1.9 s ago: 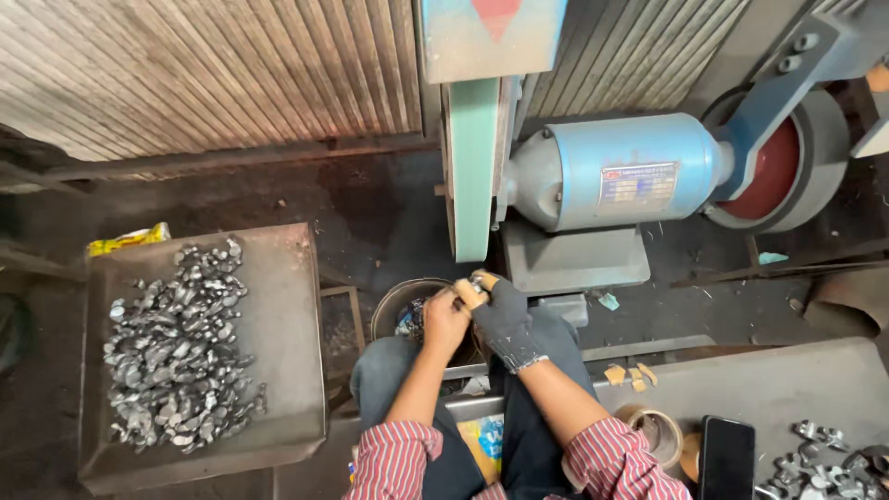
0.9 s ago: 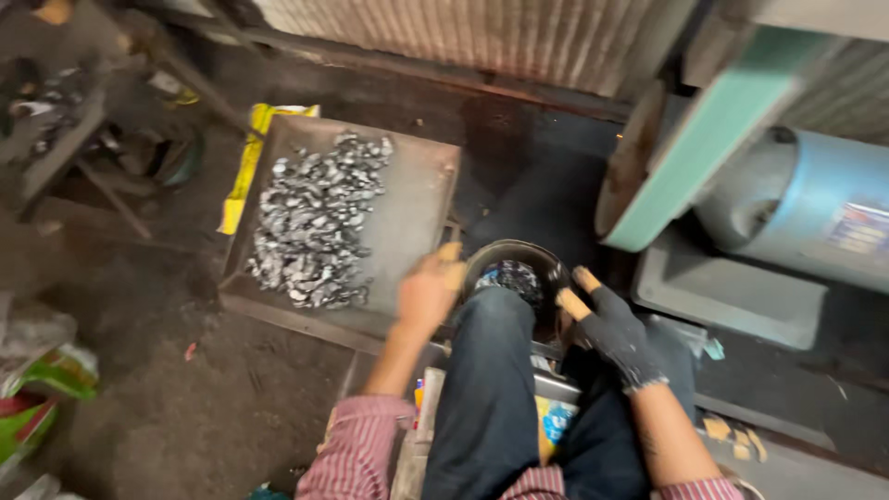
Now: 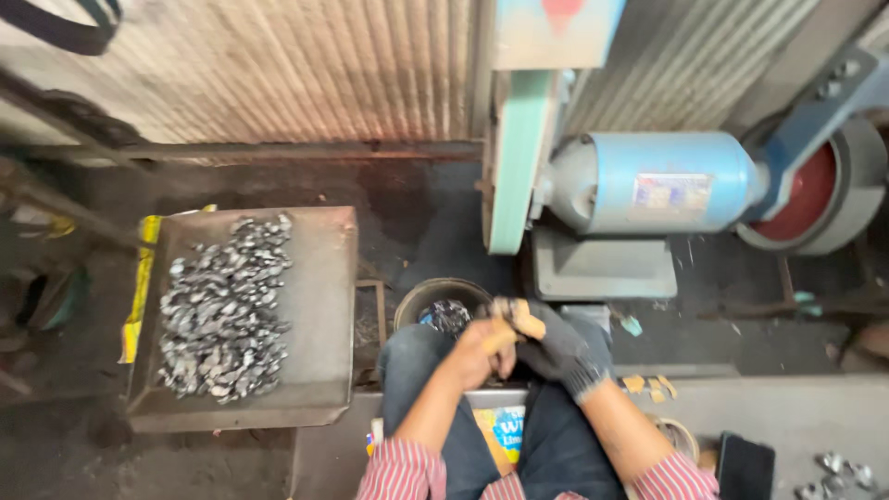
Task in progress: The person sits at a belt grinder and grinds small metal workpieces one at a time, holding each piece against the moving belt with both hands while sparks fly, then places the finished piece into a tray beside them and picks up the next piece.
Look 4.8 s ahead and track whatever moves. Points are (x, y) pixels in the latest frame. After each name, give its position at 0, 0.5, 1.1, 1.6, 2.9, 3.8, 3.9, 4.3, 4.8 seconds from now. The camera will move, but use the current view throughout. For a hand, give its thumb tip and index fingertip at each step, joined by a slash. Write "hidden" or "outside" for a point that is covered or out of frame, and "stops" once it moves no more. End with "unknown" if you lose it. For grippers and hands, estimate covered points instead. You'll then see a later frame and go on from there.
small metal workpiece: (500, 310) (489, 283) (498, 303) (472, 274) (489, 272) hidden hidden hidden hidden
small metal workpiece: hidden hidden hidden hidden hidden hidden (301, 335) (488, 319) (492, 278)
left hand: (514, 321)/(526, 330) (477, 291)/(488, 292) (494, 309)/(489, 288) (472, 289)/(473, 285) (485, 279)/(483, 270) (292, 359)/(292, 350) (315, 349)/(316, 338) (482, 331)/(489, 320) (479, 284)/(490, 291)
right hand: (518, 322)/(495, 314) (479, 292)/(487, 286) (512, 291)/(494, 295) (474, 305)/(469, 277) (497, 280)/(485, 277) (448, 345)/(451, 324) (443, 343)/(451, 316) (497, 321)/(483, 314) (476, 282)/(481, 286)

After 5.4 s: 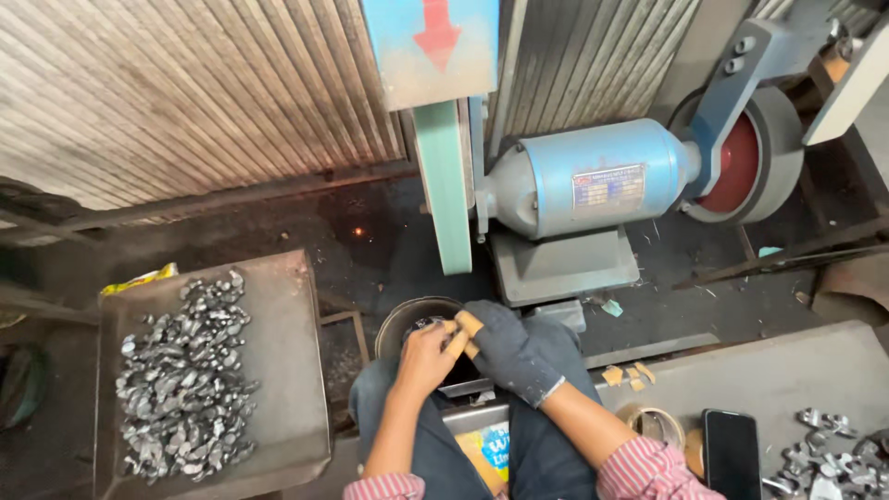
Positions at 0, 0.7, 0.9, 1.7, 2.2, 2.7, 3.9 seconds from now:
small metal workpiece: (450, 331) (423, 286) (456, 325) (465, 294) (446, 287) (435, 310) hidden
left hand: (462, 339)/(457, 331) (420, 301)/(422, 298) (467, 330)/(463, 324) (464, 313)/(458, 306) (436, 287)/(435, 280) (367, 328)/(354, 308) (454, 304)/(463, 308)
right hand: (464, 331)/(470, 300) (424, 337)/(417, 299) (462, 321)/(457, 319) (456, 301)/(470, 288) (448, 300)/(434, 291) (435, 330)/(447, 297) (441, 300)/(444, 298)

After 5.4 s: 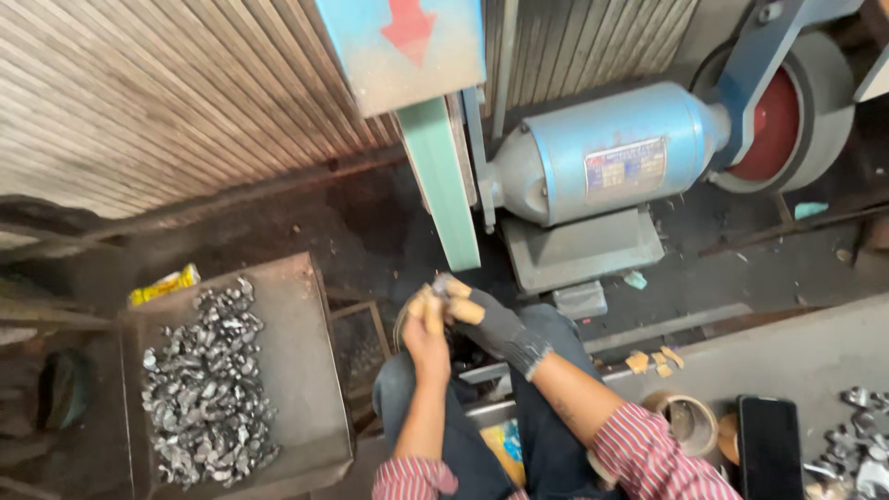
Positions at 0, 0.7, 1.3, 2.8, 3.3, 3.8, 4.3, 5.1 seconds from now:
small metal workpiece: (442, 286) (434, 277) (473, 281) (448, 312) hidden hidden hidden hidden
small metal workpiece: hidden hidden hidden hidden hidden (495, 352) (474, 286) (474, 298)
left hand: (438, 300)/(434, 286) (434, 292)/(437, 285) (487, 297)/(490, 295) (382, 353)/(365, 340) (287, 408)/(274, 399) (514, 346)/(520, 343) (461, 293)/(467, 291) (474, 306)/(461, 288)
right hand: (447, 312)/(435, 289) (436, 323)/(428, 290) (473, 282)/(471, 286) (456, 326)/(463, 297) (439, 363)/(445, 334) (505, 378)/(495, 371) (451, 291)/(459, 297) (482, 291)/(466, 298)

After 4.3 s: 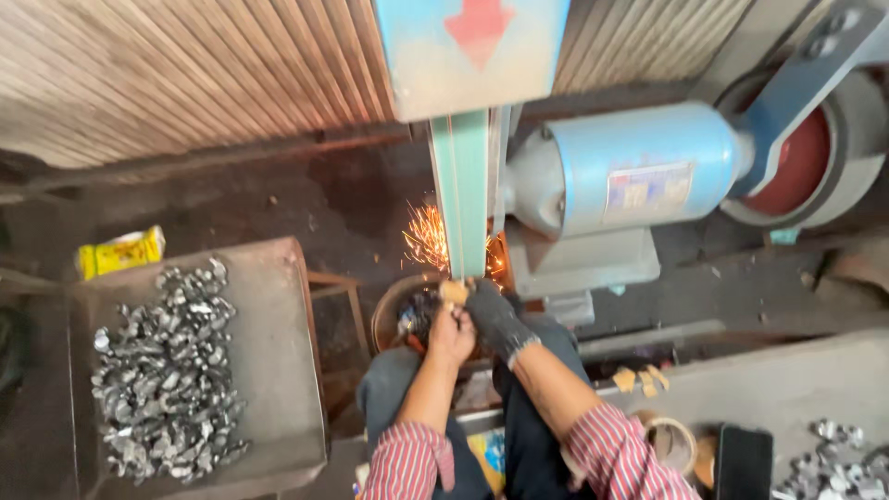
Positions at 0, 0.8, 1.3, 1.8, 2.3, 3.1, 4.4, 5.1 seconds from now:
small metal workpiece: (465, 285) (468, 300) (441, 289) (444, 280) (464, 293) (462, 293) hidden hidden
left hand: (450, 290)/(457, 288) (467, 308)/(455, 288) (441, 305)/(432, 283) (425, 295)/(427, 281) (477, 312)/(481, 303) (461, 302)/(468, 288) (272, 390)/(266, 380) (480, 322)/(493, 326)
right hand: (442, 289)/(449, 295) (479, 294)/(460, 299) (448, 313)/(430, 293) (434, 302)/(424, 287) (470, 298)/(465, 293) (468, 294)/(462, 291) (422, 368)/(428, 331) (482, 332)/(465, 310)

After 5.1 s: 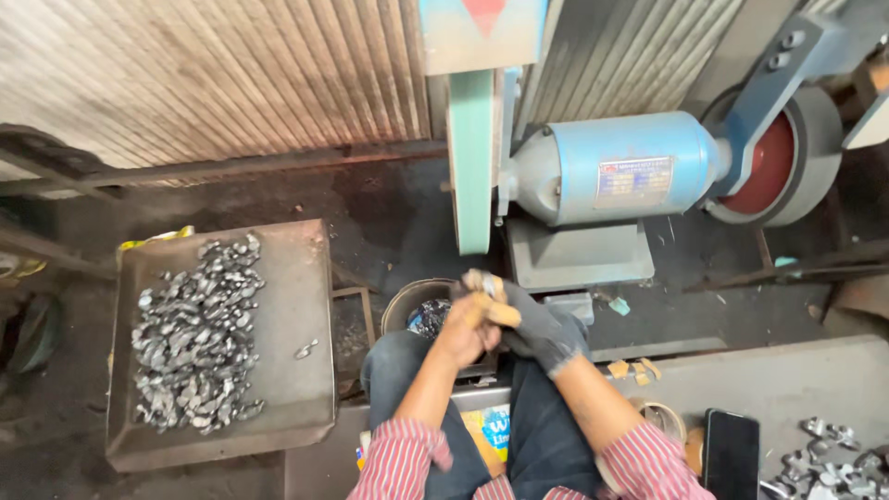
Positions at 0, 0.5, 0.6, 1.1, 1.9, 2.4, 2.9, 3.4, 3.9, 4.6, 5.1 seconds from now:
small metal workpiece: (483, 283) (471, 283) (472, 291) (475, 303) (472, 286) (471, 279) (463, 271) (432, 272) hidden hidden hidden
small metal workpiece: (306, 349) (306, 349) (306, 349) (306, 349) (306, 349) (306, 349) (306, 349) (306, 349) (353, 319) (470, 267) (466, 290)
left hand: (485, 313)/(497, 318) (465, 297)/(475, 296) (478, 320)/(485, 321) (473, 304)/(464, 285) (485, 307)/(487, 300) (480, 301)/(473, 299) (462, 278)/(462, 268) (408, 285)/(396, 268) (361, 331)/(342, 313) (465, 282)/(477, 281) (474, 317)/(479, 324)
right hand: (486, 311)/(472, 293) (457, 297)/(456, 286) (463, 314)/(461, 285) (485, 290)/(470, 294) (476, 287)/(471, 285) (466, 274)/(472, 270) (468, 277)/(457, 276) (443, 301)/(436, 280) (427, 354)/(425, 318) (453, 277)/(453, 276) (462, 323)/(463, 278)

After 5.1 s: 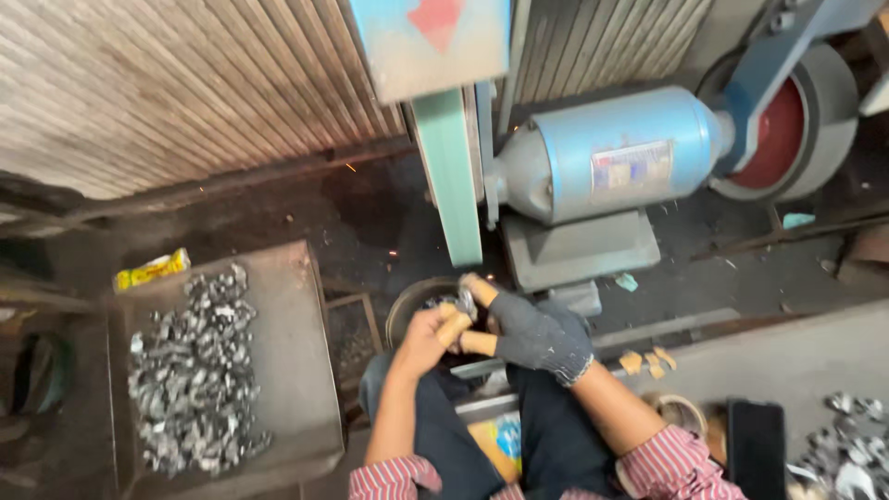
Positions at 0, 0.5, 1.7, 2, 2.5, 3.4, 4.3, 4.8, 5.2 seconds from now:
small metal workpiece: (464, 300) (467, 294) (466, 285) (475, 282) (450, 274) hidden hidden hidden hidden
small metal workpiece: hidden hidden hidden hidden hidden hidden (470, 279) (461, 330) (476, 301)
left hand: (476, 321)/(482, 327) (463, 296)/(455, 278) (485, 299)/(483, 299) (479, 299)/(477, 287) (443, 264)/(444, 256) (335, 385)/(321, 370) (461, 285)/(469, 282) (472, 328)/(468, 326) (474, 326)/(458, 300)
right hand: (463, 337)/(459, 289) (473, 295)/(458, 294) (467, 279)/(466, 278) (475, 281)/(472, 284) (448, 290)/(435, 273) (435, 360)/(434, 335) (447, 286)/(451, 288) (473, 346)/(461, 305) (476, 307)/(468, 312)

